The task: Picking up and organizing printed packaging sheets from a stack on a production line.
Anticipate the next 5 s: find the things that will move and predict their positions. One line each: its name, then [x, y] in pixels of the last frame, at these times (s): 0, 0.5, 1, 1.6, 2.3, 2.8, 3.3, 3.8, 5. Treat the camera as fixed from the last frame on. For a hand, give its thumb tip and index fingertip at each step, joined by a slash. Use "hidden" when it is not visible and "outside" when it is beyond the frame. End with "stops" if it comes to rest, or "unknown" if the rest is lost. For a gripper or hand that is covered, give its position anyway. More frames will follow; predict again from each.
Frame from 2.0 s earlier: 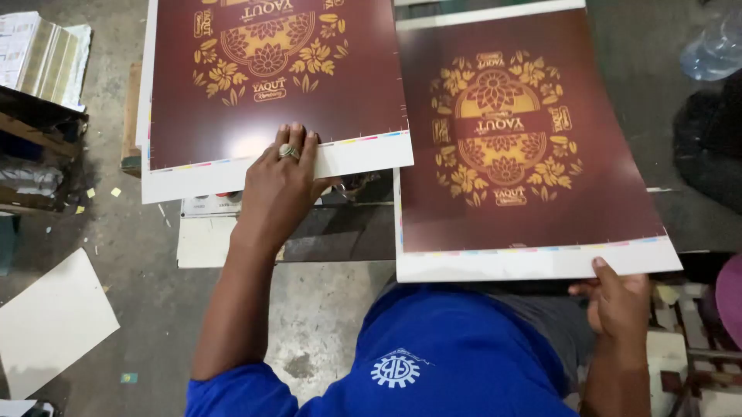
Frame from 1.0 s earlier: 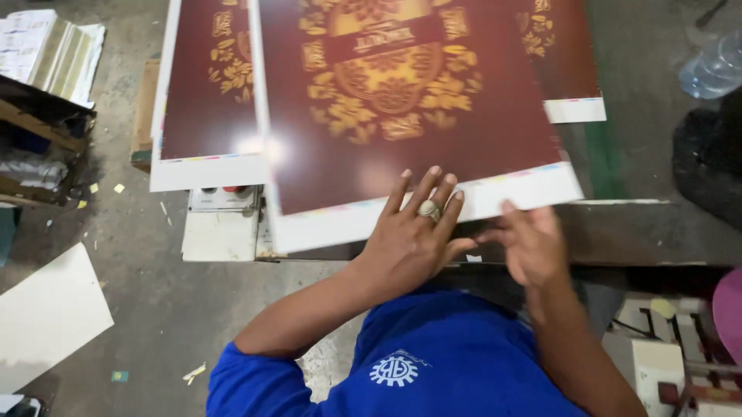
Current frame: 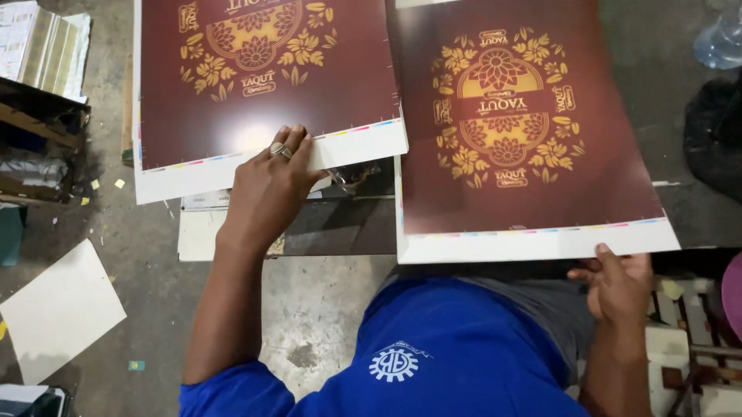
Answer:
maroon and gold printed sheet: [503, 111] [468, 44] [468, 44] hidden hidden hidden hidden hidden hidden
maroon and gold printed sheet: [257, 35] [224, 29] [387, 59] [544, 110] [493, 69] [500, 5] hidden hidden hidden
maroon and gold printed sheet: hidden hidden [170, 42] [244, 33] [234, 43] [323, 45] [484, 74] [518, 124] [555, 13]
maroon and gold printed sheet: hidden hidden hidden hidden hidden [147, 63] [210, 43] [248, 38] [395, 61]
left hand: [324, 169]/[306, 138] [291, 151]/[284, 126] [369, 186]/[356, 161] [285, 118]/[279, 106] [267, 136]/[263, 116] [424, 203]/[419, 169] [320, 178]/[300, 137] [304, 140]/[296, 134] [396, 200]/[385, 164]
right hand: [602, 245]/[612, 228] [553, 203]/[563, 181] [555, 196]/[557, 187] [657, 277]/[664, 259] [591, 193]/[600, 173] [490, 199]/[486, 174] [630, 232]/[631, 217] [626, 265]/[634, 252] [549, 200]/[552, 179]

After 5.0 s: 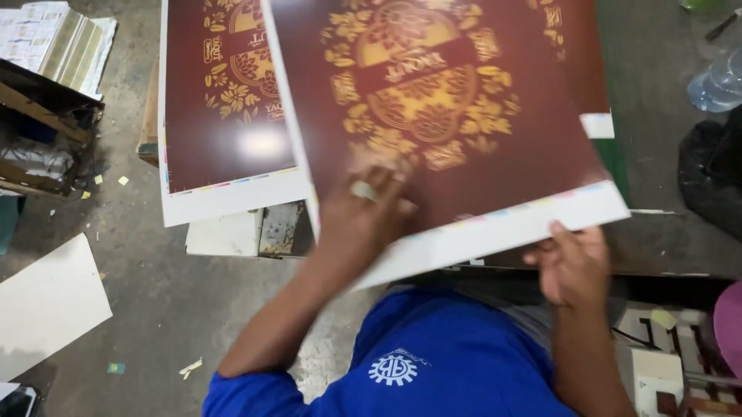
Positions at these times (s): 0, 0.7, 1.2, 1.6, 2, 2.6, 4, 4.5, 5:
maroon and gold printed sheet: [420, 79] [543, 149] [518, 114] [534, 67] hidden hidden hidden hidden hidden
maroon and gold printed sheet: [238, 58] [283, 51] [290, 64] [356, 59] [464, 79] [536, 150] hidden outside hidden
maroon and gold printed sheet: hidden hidden hidden [195, 37] [195, 37] [292, 30] [450, 79] [536, 141] [525, 135]
maroon and gold printed sheet: hidden hidden hidden hidden hidden hidden [244, 13] [289, 6] [303, 32]
left hand: [409, 210]/[401, 175] [302, 144]/[309, 124] [325, 183]/[335, 156] [412, 218]/[421, 183] [395, 179]/[377, 137] [335, 122]/[314, 87] [411, 184]/[395, 147] [335, 124]/[315, 91] [318, 125]/[318, 109]
right hand: [556, 223]/[560, 203] [638, 301]/[644, 296] [607, 244]/[615, 229] [517, 235]/[516, 210] [574, 239]/[588, 223] [632, 293]/[645, 278] [568, 237]/[572, 224] [628, 284]/[643, 266] [606, 276]/[612, 264]

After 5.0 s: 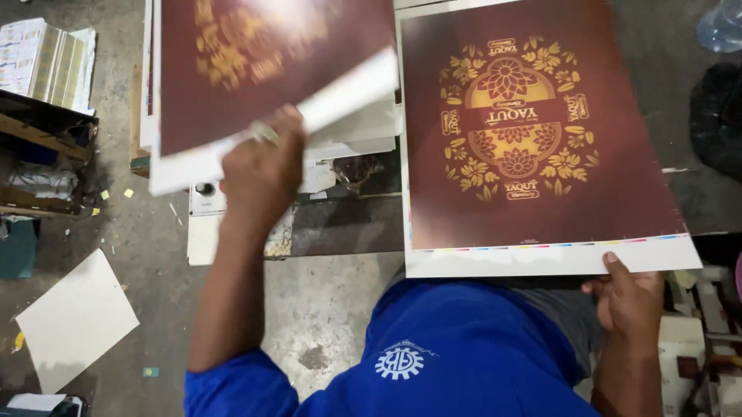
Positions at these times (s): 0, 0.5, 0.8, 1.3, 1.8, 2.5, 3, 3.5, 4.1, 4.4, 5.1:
maroon and gold printed sheet: [514, 118] [495, 59] [547, 28] hidden hidden hidden hidden hidden hidden hidden hidden
maroon and gold printed sheet: [267, 35] [292, 44] [367, 60] [494, 79] [523, 122] [491, 62] [486, 29] outside hidden hidden hidden
maroon and gold printed sheet: hidden [143, 61] [143, 61] [238, 29] [254, 27] [275, 49] [384, 66] [518, 121] [503, 125] [491, 89] hidden
maroon and gold printed sheet: hidden hidden hidden hidden hidden [147, 62] [147, 62] [249, 18] [272, 50] [271, 55] [431, 66]
left hand: [294, 130]/[292, 114] [349, 183]/[341, 165] [459, 236]/[455, 207] [334, 119]/[291, 71] [302, 83]/[297, 71] [345, 174]/[334, 152] [456, 217]/[448, 179] [329, 119]/[308, 76] [333, 149]/[326, 138] [341, 162]/[333, 144] [410, 176]/[385, 139]
right hand: [608, 255]/[615, 242] [591, 200]/[602, 184] [493, 234]/[487, 198] [605, 239]/[611, 225] [622, 260]/[631, 246] [583, 194]/[587, 182] [540, 203]/[544, 180] [621, 257]/[631, 244] [604, 255]/[608, 245] [595, 203]/[596, 190] [562, 211]/[565, 191]

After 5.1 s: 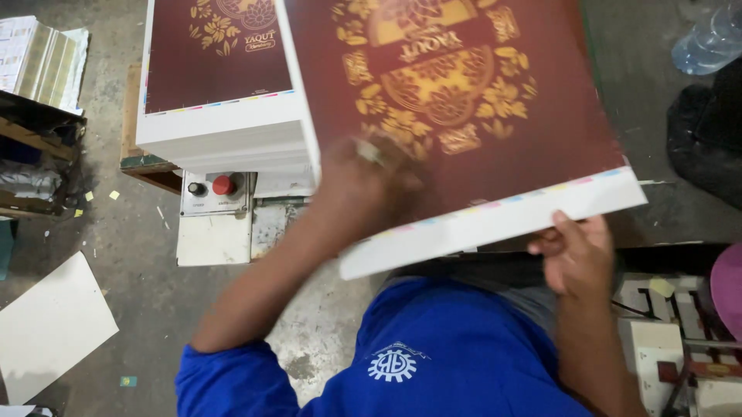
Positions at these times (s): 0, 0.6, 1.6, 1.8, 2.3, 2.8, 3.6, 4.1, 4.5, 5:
maroon and gold printed sheet: [435, 64] [521, 126] [507, 60] [507, 60] hidden hidden hidden hidden hidden hidden
maroon and gold printed sheet: [230, 29] [263, 29] [315, 47] [386, 50] [495, 96] [523, 131] [514, 58] [514, 58] [514, 58] hidden
maroon and gold printed sheet: hidden hidden [172, 51] [172, 51] [262, 20] [207, 22] [319, 53] [448, 71] [515, 119] [523, 130]
maroon and gold printed sheet: hidden hidden hidden hidden hidden [308, 31] [308, 31] [308, 31] [264, 10] [281, 32]
left hand: [411, 176]/[387, 139] [304, 99]/[294, 74] [369, 185]/[364, 164] [460, 220]/[451, 192] [335, 122]/[310, 61] [246, 31]/[245, 45] [394, 185]/[389, 169] [389, 150]/[382, 126] [321, 124]/[301, 92] [315, 114]/[317, 101]
right hand: [559, 212]/[562, 193] [630, 272]/[634, 266] [560, 220]/[563, 200] [497, 233]/[492, 197] [614, 246]/[621, 228] [627, 269]/[631, 261] [562, 224]/[566, 202] [579, 213]/[581, 195] [638, 260]/[642, 247] [625, 267]/[630, 255]

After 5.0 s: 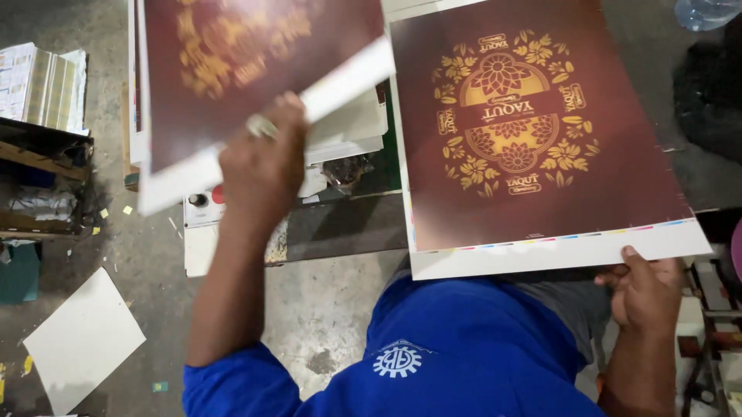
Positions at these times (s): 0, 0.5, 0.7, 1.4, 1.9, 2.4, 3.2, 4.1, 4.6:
maroon and gold printed sheet: [508, 116] [484, 62] [512, 40] hidden hidden hidden hidden hidden hidden
maroon and gold printed sheet: [249, 35] [266, 53] [305, 54] [483, 82] [518, 115] [488, 79] [572, 27] hidden hidden
maroon and gold printed sheet: hidden [140, 67] [140, 67] [231, 24] [196, 31] [258, 55] [412, 64] [504, 118] [480, 59]
maroon and gold printed sheet: hidden hidden hidden hidden [316, 40] [316, 40] [316, 40] [191, 39] [232, 48]
left hand: [295, 115]/[295, 102] [330, 166]/[328, 151] [387, 194]/[382, 176] [322, 123]/[290, 66] [256, 51]/[257, 50] [341, 159]/[333, 140] [379, 156]/[362, 132] [254, 60]/[252, 68] [314, 139]/[307, 139]
right hand: [628, 247]/[633, 234] [596, 182]/[596, 167] [544, 210]/[547, 186] [610, 228]/[613, 217] [626, 251]/[630, 245] [583, 190]/[585, 177] [568, 202]/[572, 187] [634, 254]/[634, 246] [595, 166]/[593, 152]

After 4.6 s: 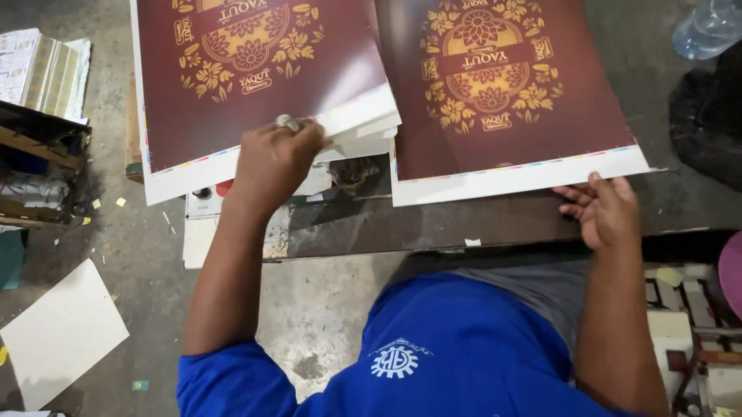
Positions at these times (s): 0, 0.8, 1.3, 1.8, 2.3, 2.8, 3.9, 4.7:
maroon and gold printed sheet: [487, 67] [572, 23] hidden hidden hidden hidden hidden hidden
maroon and gold printed sheet: [249, 41] [418, 54] [532, 121] [497, 96] [539, 23] hidden hidden hidden
maroon and gold printed sheet: hidden [223, 37] [253, 41] [278, 48] [355, 52] [497, 79] [496, 85] hidden
maroon and gold printed sheet: hidden hidden hidden hidden [180, 35] [247, 13] [300, 40] [435, 61]
left hand: [322, 136]/[315, 135] [413, 202]/[404, 178] [296, 130]/[289, 121] [328, 151]/[323, 138] [453, 210]/[445, 177] [347, 119]/[312, 66] [353, 154]/[348, 140] [368, 138]/[358, 125]
right hand: [594, 177]/[592, 164] [552, 198]/[562, 171] [645, 271]/[652, 259] [590, 216]/[601, 201] [501, 220]/[502, 186] [607, 234]/[611, 225] [578, 200]/[584, 189] [561, 201]/[569, 181]

